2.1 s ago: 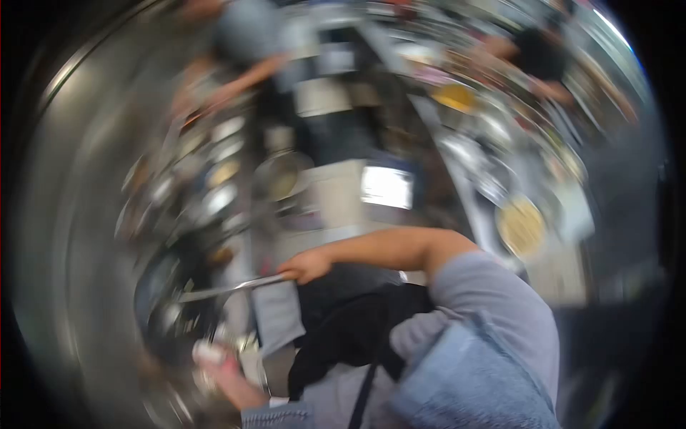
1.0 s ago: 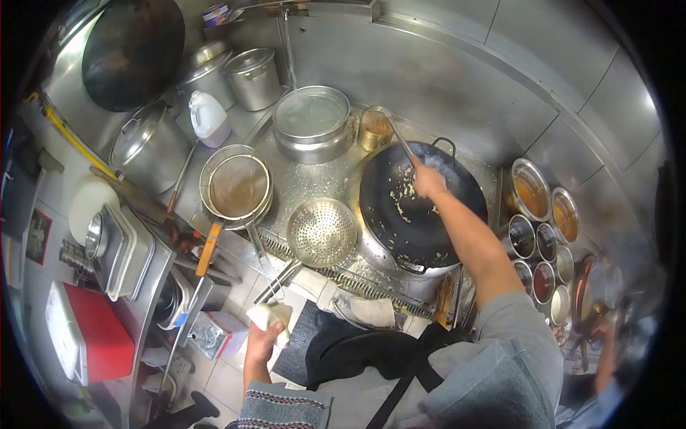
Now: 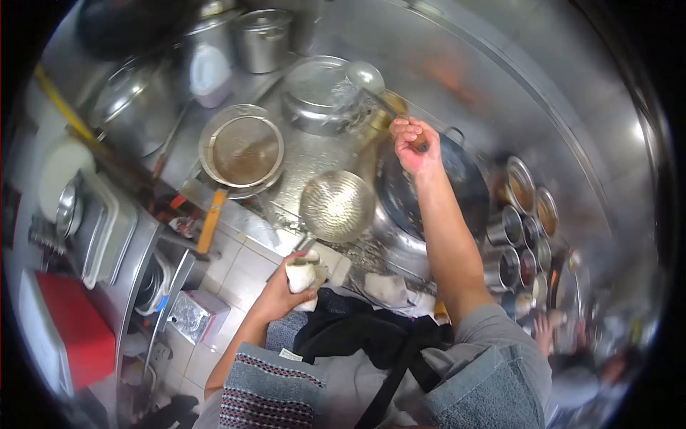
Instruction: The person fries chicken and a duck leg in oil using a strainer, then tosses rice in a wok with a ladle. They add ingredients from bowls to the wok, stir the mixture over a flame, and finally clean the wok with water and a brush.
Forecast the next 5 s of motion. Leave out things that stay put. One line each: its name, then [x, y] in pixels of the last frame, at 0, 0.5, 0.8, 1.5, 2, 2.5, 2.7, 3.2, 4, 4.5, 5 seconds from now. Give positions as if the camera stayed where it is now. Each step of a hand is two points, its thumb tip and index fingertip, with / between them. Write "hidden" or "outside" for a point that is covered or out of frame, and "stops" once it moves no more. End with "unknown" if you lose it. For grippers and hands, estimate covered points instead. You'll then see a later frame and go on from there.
long steel ladle with wooden handle: [381, 101] [521, 221] [516, 230] [405, 97] [304, 72] [512, 162] [534, 233] [520, 266] [509, 234] [483, 233] [495, 260]
folded white cloth: [307, 276] [332, 272] [308, 262] [256, 254] [291, 273] [298, 266] [386, 225] [445, 238] [348, 255] [305, 246] [333, 258]
perforated steel strainer: [337, 207] [337, 207] [337, 207] [337, 207] [334, 205] [360, 174] [406, 152] [449, 194] [375, 159] [345, 197] [358, 206]
bamboo wok brush: [441, 311] [441, 311] [441, 311] [441, 311] [441, 311] [441, 311] [441, 311] [441, 311] [441, 311] [441, 311] [462, 301]
left hand: [314, 291]/[304, 253] [345, 288]/[336, 256] [331, 270]/[319, 246] [269, 262]/[255, 239] [293, 268]/[295, 270] [306, 272]/[305, 260] [394, 235]/[389, 230] [454, 233]/[450, 235] [358, 263]/[355, 252] [319, 257]/[309, 243] [349, 271]/[342, 250]
right hand: [414, 115]/[410, 119] [522, 231]/[522, 228] [521, 294]/[526, 265] [399, 172]/[405, 151] [342, 87]/[339, 89] [473, 156]/[472, 159] [495, 212]/[497, 215] [489, 282]/[487, 265] [473, 277]/[483, 250] [449, 279]/[463, 250] [470, 284]/[470, 262]

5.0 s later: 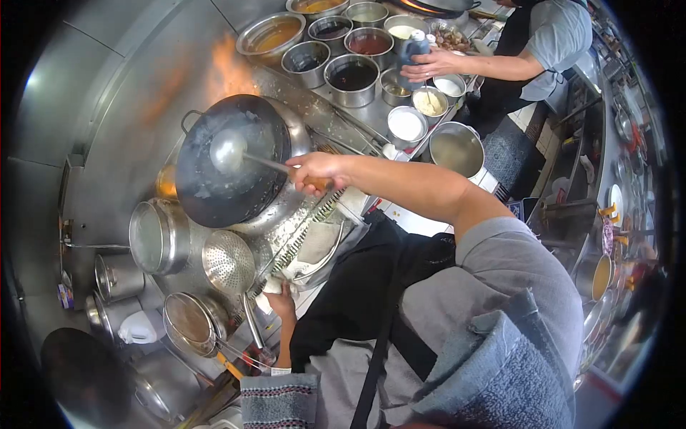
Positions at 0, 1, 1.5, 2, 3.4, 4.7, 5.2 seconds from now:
long steel ladle with wooden handle: [263, 162] [182, 209] [137, 210] [265, 181] [586, 332] hidden hidden
bamboo wok brush: [335, 162] [300, 116] [231, 140] [340, 177] hidden hidden hidden
left hand: [287, 278]/[268, 278] [141, 240]/[145, 242] [136, 173]/[139, 182] [336, 212]/[340, 192] [518, 288]/[522, 281] [510, 288]/[511, 280] [506, 295]/[508, 287]
right hand: [298, 187]/[289, 164] [327, 138]/[319, 109] [275, 146]/[252, 122] [362, 194]/[354, 169] [530, 374]/[533, 368] [528, 402]/[530, 398] [526, 404]/[529, 401]

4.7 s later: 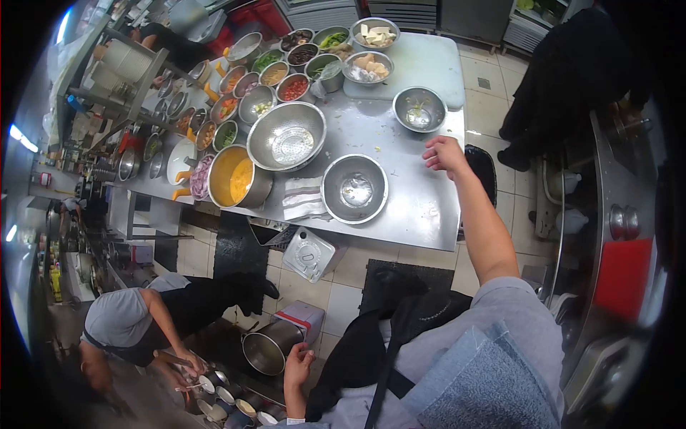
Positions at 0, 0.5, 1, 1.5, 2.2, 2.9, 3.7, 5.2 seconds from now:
small steel bowl with food scraps: [419, 109] [419, 109] [419, 109] [417, 109] [425, 118] [427, 123] [358, 189] hidden
left hand: [312, 350]/[306, 343] [318, 353]/[313, 346] [319, 354]/[313, 347] [316, 356]/[313, 348] [314, 355]/[311, 348] [315, 361]/[315, 348] [311, 365]/[310, 353] outside
right hand: [435, 144]/[428, 143] [439, 148]/[432, 143] [429, 121]/[428, 130] [431, 121]/[429, 129] [439, 133]/[440, 135] [441, 139]/[442, 141] [384, 175]/[389, 178] [255, 400]/[256, 399]

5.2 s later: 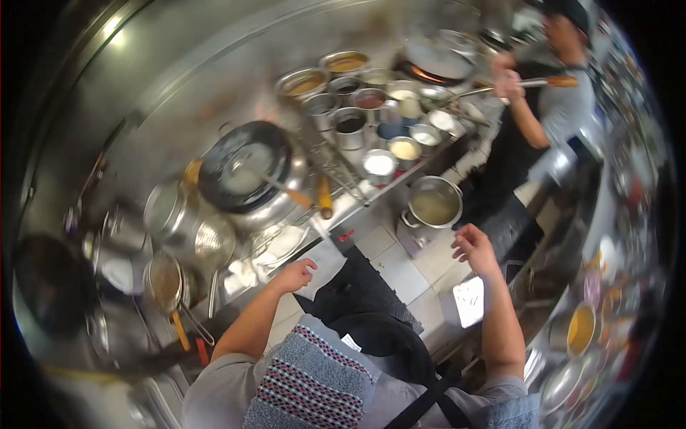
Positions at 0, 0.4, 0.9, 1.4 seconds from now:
long steel ladle with wooden handle: [273, 182] [243, 174] [234, 174] [197, 175]
bamboo wok brush: [324, 196] [324, 196] [324, 196] [329, 162]
left hand: [309, 275]/[314, 267] [245, 236]/[246, 228] [247, 180]/[242, 172] [153, 182]/[157, 187]
right hand: [458, 235]/[458, 235] [283, 203]/[272, 178] [270, 165]/[270, 171] [326, 161]/[315, 143]

